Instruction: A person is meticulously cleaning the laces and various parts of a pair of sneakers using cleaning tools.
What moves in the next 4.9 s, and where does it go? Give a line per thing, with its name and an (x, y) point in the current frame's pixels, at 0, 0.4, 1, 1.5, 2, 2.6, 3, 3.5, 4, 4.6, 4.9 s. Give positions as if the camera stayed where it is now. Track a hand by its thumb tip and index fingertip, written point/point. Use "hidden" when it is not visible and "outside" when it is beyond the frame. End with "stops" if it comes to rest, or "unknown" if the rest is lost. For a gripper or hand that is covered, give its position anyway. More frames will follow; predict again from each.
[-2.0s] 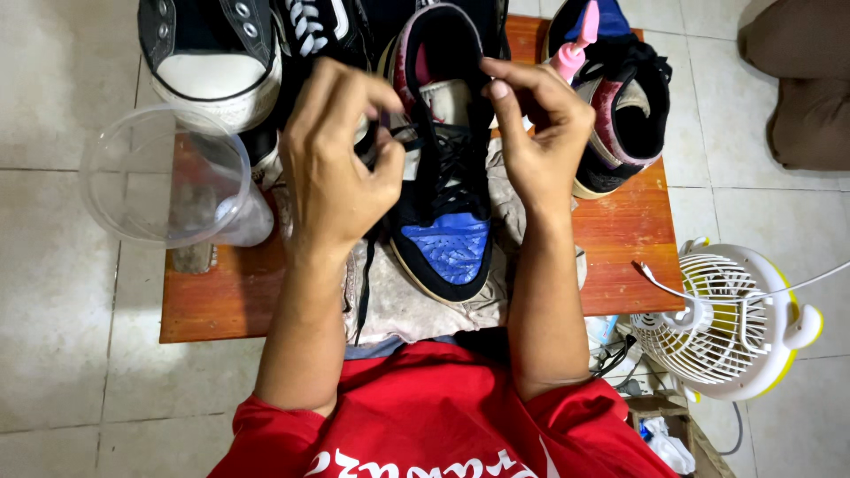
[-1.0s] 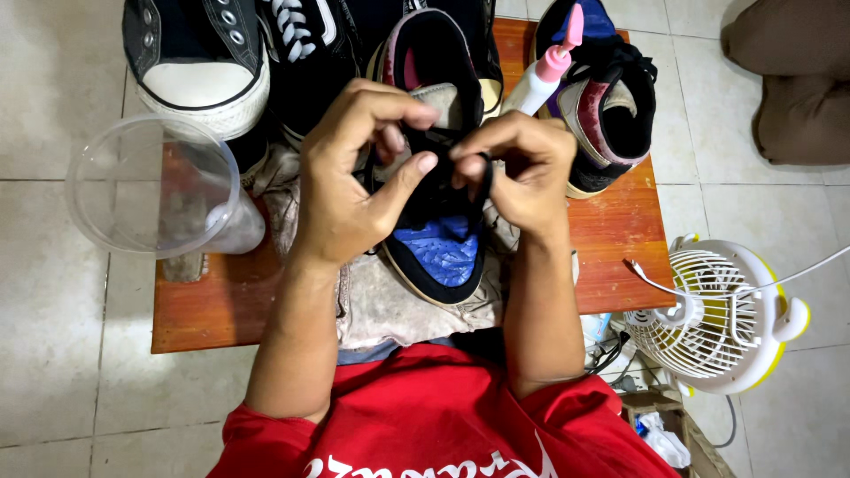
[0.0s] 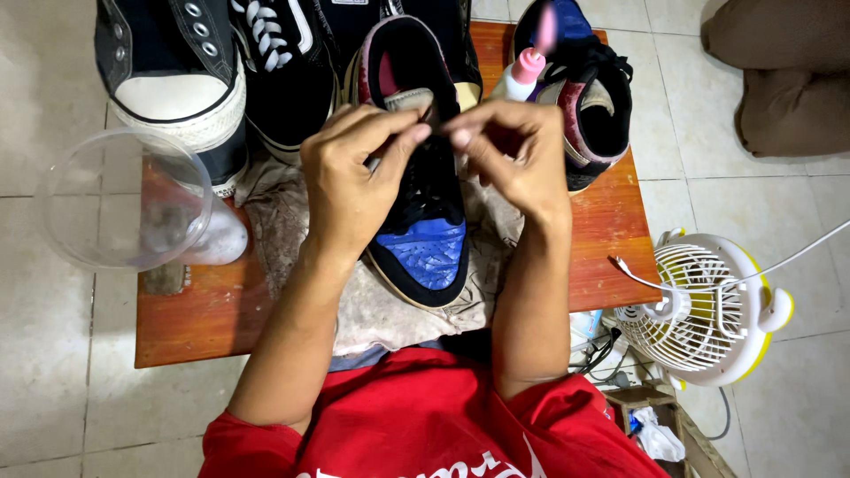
left hand: (424, 123)/(424, 103) (433, 107)/(437, 92) (430, 122)/(442, 121) (442, 112)/(449, 115) (444, 113)/(455, 115) (436, 114)/(447, 121) (440, 119)/(449, 112) (433, 117)/(436, 126) (450, 118)/(449, 117) (439, 119)/(451, 119) (442, 120)/(438, 115)
right hand: (445, 133)/(446, 131) (448, 117)/(464, 101) (464, 123)/(496, 99) (460, 121)/(482, 99) (463, 121)/(476, 86) (454, 127)/(473, 82) (456, 131)/(468, 91) (451, 135)/(465, 88) (469, 124)/(484, 100) (461, 125)/(498, 95) (460, 127)/(491, 96)

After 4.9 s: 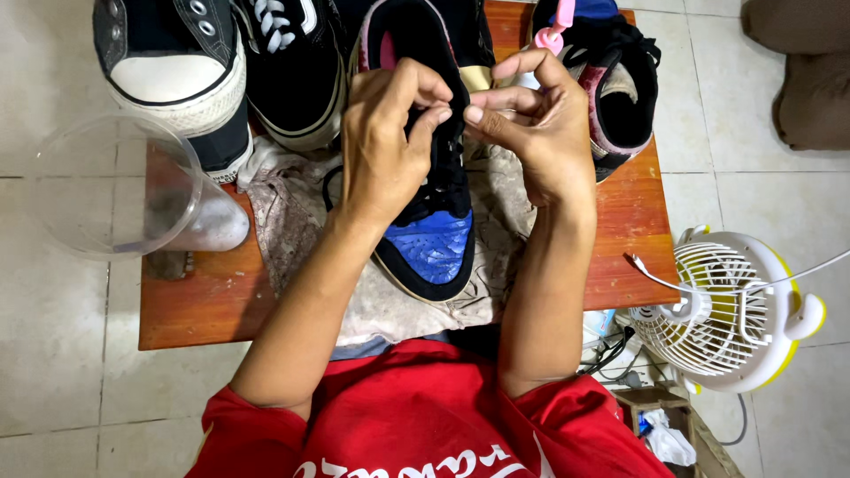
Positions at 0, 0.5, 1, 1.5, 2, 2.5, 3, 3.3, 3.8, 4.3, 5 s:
right hand: (465, 114)/(499, 80) (460, 114)/(473, 89) (454, 130)/(467, 94) (457, 120)/(468, 90) (454, 112)/(461, 91) (478, 113)/(506, 87) (475, 110)/(489, 80) (457, 122)/(483, 82) (449, 123)/(469, 71) (441, 138)/(471, 73) (443, 143)/(461, 82)

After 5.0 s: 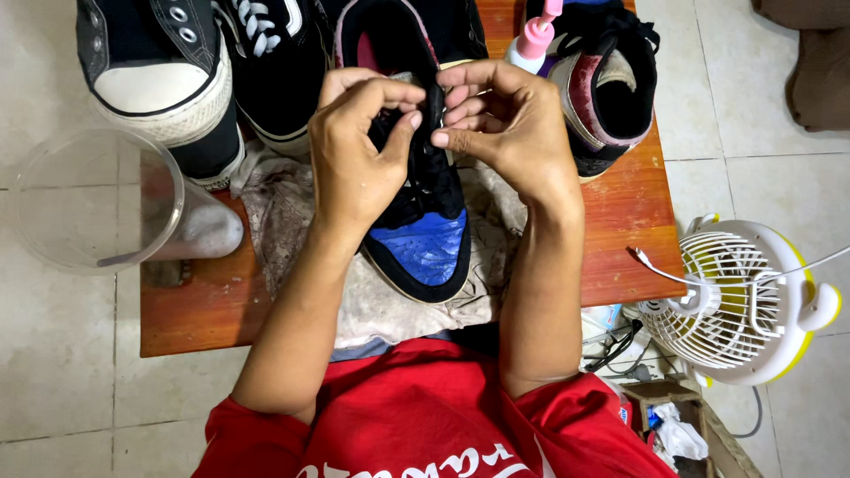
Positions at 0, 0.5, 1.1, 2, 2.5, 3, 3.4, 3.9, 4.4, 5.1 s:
black shoelace: (426, 151) (427, 151) (433, 145) (441, 140) (435, 140) (432, 138) (433, 138) (455, 121) (429, 150) (437, 142)
left hand: (415, 111)/(419, 97) (417, 109)/(408, 113) (419, 108)/(416, 114) (423, 107)/(424, 113) (424, 105)/(427, 108) (418, 93)/(428, 93) (430, 102)/(435, 88) (406, 94)/(416, 79) (421, 131)/(394, 86) (418, 117)/(374, 81)
right hand: (429, 143)/(444, 79) (438, 125)/(454, 77) (450, 120)/(468, 92) (462, 113)/(509, 88) (452, 111)/(497, 77) (440, 114)/(472, 71) (462, 102)/(487, 86) (695, 133)/(704, 162) (470, 116)/(466, 99) (503, 117)/(503, 109)

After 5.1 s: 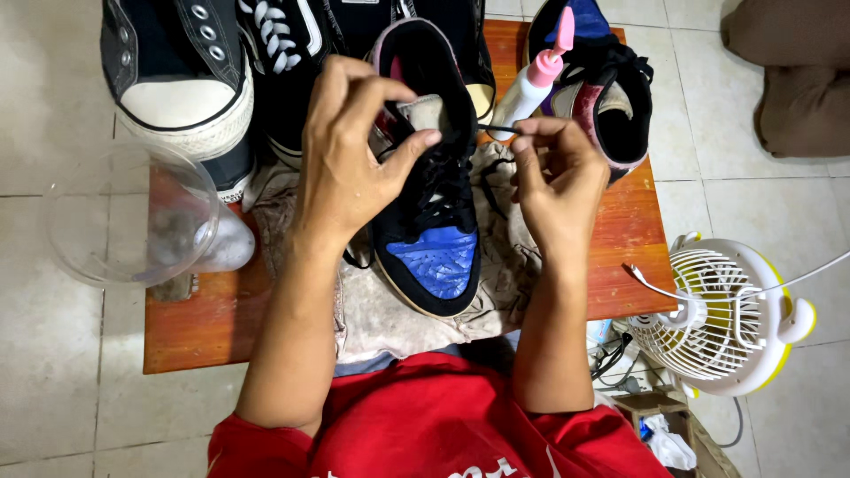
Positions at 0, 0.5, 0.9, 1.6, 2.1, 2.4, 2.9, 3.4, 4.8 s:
black shoelace: (454, 162) (441, 177) (443, 183) (472, 220) (464, 221) (456, 242) (459, 206) (434, 192) (441, 187)
left hand: (445, 140)/(404, 105) (396, 183)/(385, 166) (418, 228)/(418, 206) (459, 238)/(483, 228) (444, 197)/(485, 167) (461, 240)/(511, 206) (446, 210)/(472, 157) (420, 186)/(437, 145) (429, 200)/(444, 129)
right hand: (519, 140)/(519, 133) (504, 212)/(508, 201) (525, 226)/(531, 211) (469, 274)/(478, 260) (437, 287)/(439, 273) (444, 303)/(453, 288) (463, 230)/(470, 206) (447, 215)/(444, 210) (438, 221)/(441, 210)

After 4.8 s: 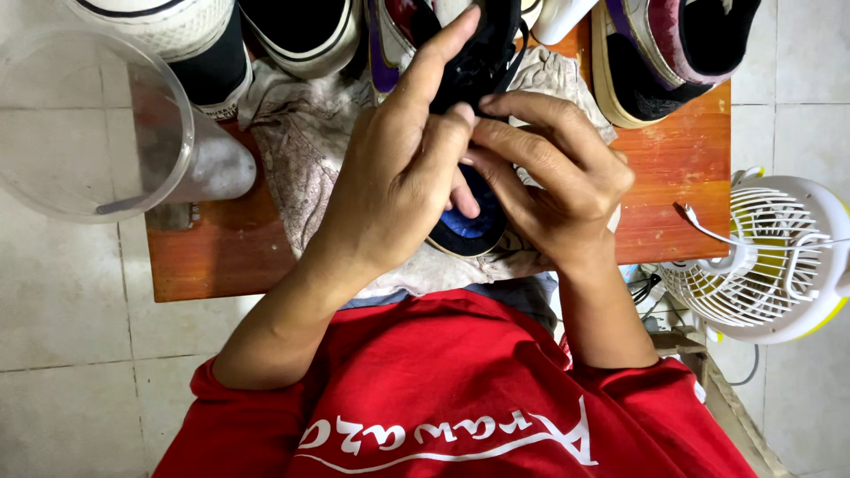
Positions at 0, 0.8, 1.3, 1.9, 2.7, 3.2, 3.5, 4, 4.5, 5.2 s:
black shoelace: (475, 93) (477, 129) (485, 127) (470, 69) (468, 76) outside outside outside outside outside
left hand: (459, 109)/(484, 6) (427, 98)/(494, 41) (501, 174)/(481, 113) (370, 110)/(378, 72) (406, 149)/(413, 139) (483, 2)/outside outside (500, 14)/(493, 16) (474, 22)/(476, 57) (496, 53)/(487, 45)
right hand: (469, 140)/(473, 124) (485, 164)/(469, 156) (500, 149)/(500, 132) (578, 69)/(573, 61) (544, 156)/(551, 137) (526, 21)/(569, 4) (509, 29)/(524, 15) (501, 32)/(540, 21) (506, 14)/(498, 6) (510, 26)/(503, 61)

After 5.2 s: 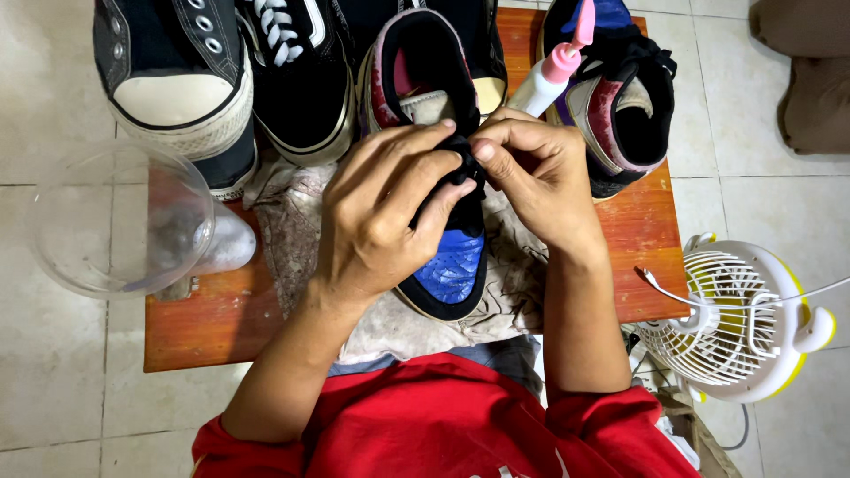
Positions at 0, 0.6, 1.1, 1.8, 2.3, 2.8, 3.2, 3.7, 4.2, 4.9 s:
black sneaker with blue toe: (432, 167) (432, 167) (432, 167) (435, 170) (460, 227) (449, 247) (453, 232) (434, 230) (417, 235) (405, 236)
black shoelace: (465, 157) (464, 160) (450, 153) (443, 210) stops
left hand: (462, 166)/(455, 160) (423, 166)/(414, 173) (371, 163)/(362, 183) (405, 191)/(344, 147) (440, 289)/(395, 239) (424, 326)/(397, 293) (406, 295)/(384, 253) (392, 270)/(392, 245) (351, 317)/(387, 300) (197, 284)/(159, 287)
right hand: (474, 142)/(471, 164) (496, 131)/(524, 115) (514, 113)/(554, 112) (432, 257)/(481, 179) (527, 276)/(523, 205) (524, 248)/(479, 202) (521, 228)/(469, 187) (504, 217)/(482, 196) (424, 296)/(422, 297) (340, 323)/(334, 327)

